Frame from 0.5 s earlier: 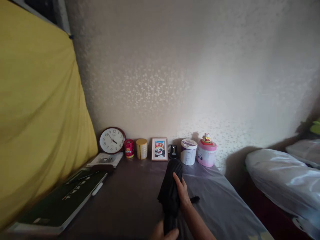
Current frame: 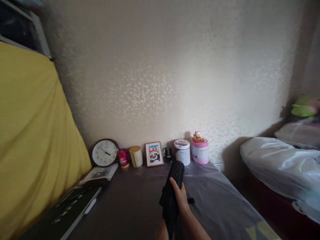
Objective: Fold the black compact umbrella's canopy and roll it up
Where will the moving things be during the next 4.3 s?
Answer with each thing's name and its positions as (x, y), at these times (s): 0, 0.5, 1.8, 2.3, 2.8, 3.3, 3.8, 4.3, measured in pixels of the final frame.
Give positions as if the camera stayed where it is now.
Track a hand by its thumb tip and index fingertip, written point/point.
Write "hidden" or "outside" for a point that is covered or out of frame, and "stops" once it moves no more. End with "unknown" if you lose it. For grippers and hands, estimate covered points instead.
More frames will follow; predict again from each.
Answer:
black compact umbrella: (171, 193) (173, 194) (168, 204) (167, 205) (165, 205) (163, 206) (157, 211) (154, 214)
right hand: (172, 178)/(174, 179) (172, 178)/(173, 180) (167, 184)/(168, 186) (164, 188)/(167, 189) (162, 190)/(166, 190) (161, 192)/(166, 192) (155, 202)/(162, 196) (154, 209)/(151, 206)

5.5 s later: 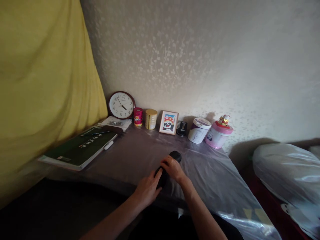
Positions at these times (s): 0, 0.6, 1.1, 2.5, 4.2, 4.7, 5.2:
left hand: (159, 187)/(161, 170) (152, 193)/(157, 171) (148, 191)/(157, 172) (134, 181)/(145, 160) unknown
right hand: (163, 161)/(162, 163) (167, 164)/(159, 159) (180, 165)/(174, 162) (190, 165)/(183, 163) unknown

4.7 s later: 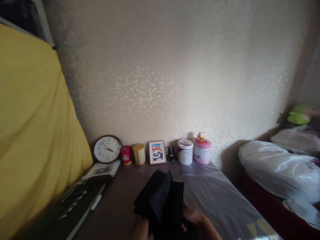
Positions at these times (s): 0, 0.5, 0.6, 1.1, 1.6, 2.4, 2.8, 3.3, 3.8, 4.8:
black compact umbrella: (162, 203) (166, 208) (167, 209) (172, 214) (170, 213) (170, 217) (171, 215) (173, 214) (176, 214) (171, 213)
left hand: (148, 236)/(152, 216) outside/(149, 217) outside/(150, 223) outside/(154, 222) outside/(156, 220) outside/(156, 223) (155, 232)/(165, 213) (156, 233)/(166, 214) outside/(165, 213) (154, 237)/(160, 213)
right hand: (174, 213)/(173, 218) (200, 226)/(195, 228) (203, 226)/(200, 227) (195, 191)/(192, 190) (170, 191)/(166, 193) (158, 192)/(157, 195) (158, 194)/(156, 197) (164, 188)/(163, 191) (192, 184)/(189, 184) (161, 185)/(162, 186)

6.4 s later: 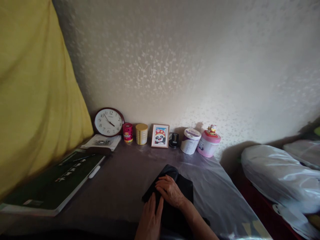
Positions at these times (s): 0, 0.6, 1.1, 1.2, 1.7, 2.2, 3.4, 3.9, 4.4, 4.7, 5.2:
black compact umbrella: (169, 205) (172, 199) (172, 199) (170, 199) (167, 199) (166, 198) (167, 195) (170, 200) (169, 197) (169, 196) (172, 197)
left hand: (150, 217)/(162, 198) (149, 218)/(159, 196) (148, 219)/(159, 196) (149, 218)/(159, 195) (152, 215)/(158, 195) (153, 214)/(158, 207) (159, 218)/(164, 199) (155, 220)/(161, 195) (157, 221)/(160, 195) (158, 221)/(160, 194) (159, 219)/(160, 193)
right hand: (158, 188)/(154, 189) (168, 166)/(166, 169) (193, 183)/(190, 188) (188, 189)/(188, 190) (174, 179)/(174, 179) unknown

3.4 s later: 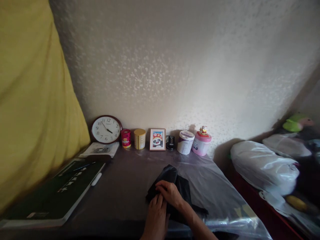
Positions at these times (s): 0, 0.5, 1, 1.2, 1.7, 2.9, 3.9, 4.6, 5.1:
left hand: (163, 213)/(167, 196) (160, 217)/(163, 194) (162, 218)/(162, 194) (163, 216)/(163, 192) (164, 214)/(163, 191) (159, 227)/(161, 192) (159, 215)/(157, 200) (164, 214)/(165, 192) (165, 216)/(163, 192)
right hand: (159, 186)/(155, 186) (165, 178)/(160, 177) (168, 167)/(165, 171) (174, 166)/(172, 168) (189, 184)/(188, 186) (177, 174)/(176, 179) (162, 175)/(160, 177) (164, 188)/(158, 188) (165, 172)/(161, 172)

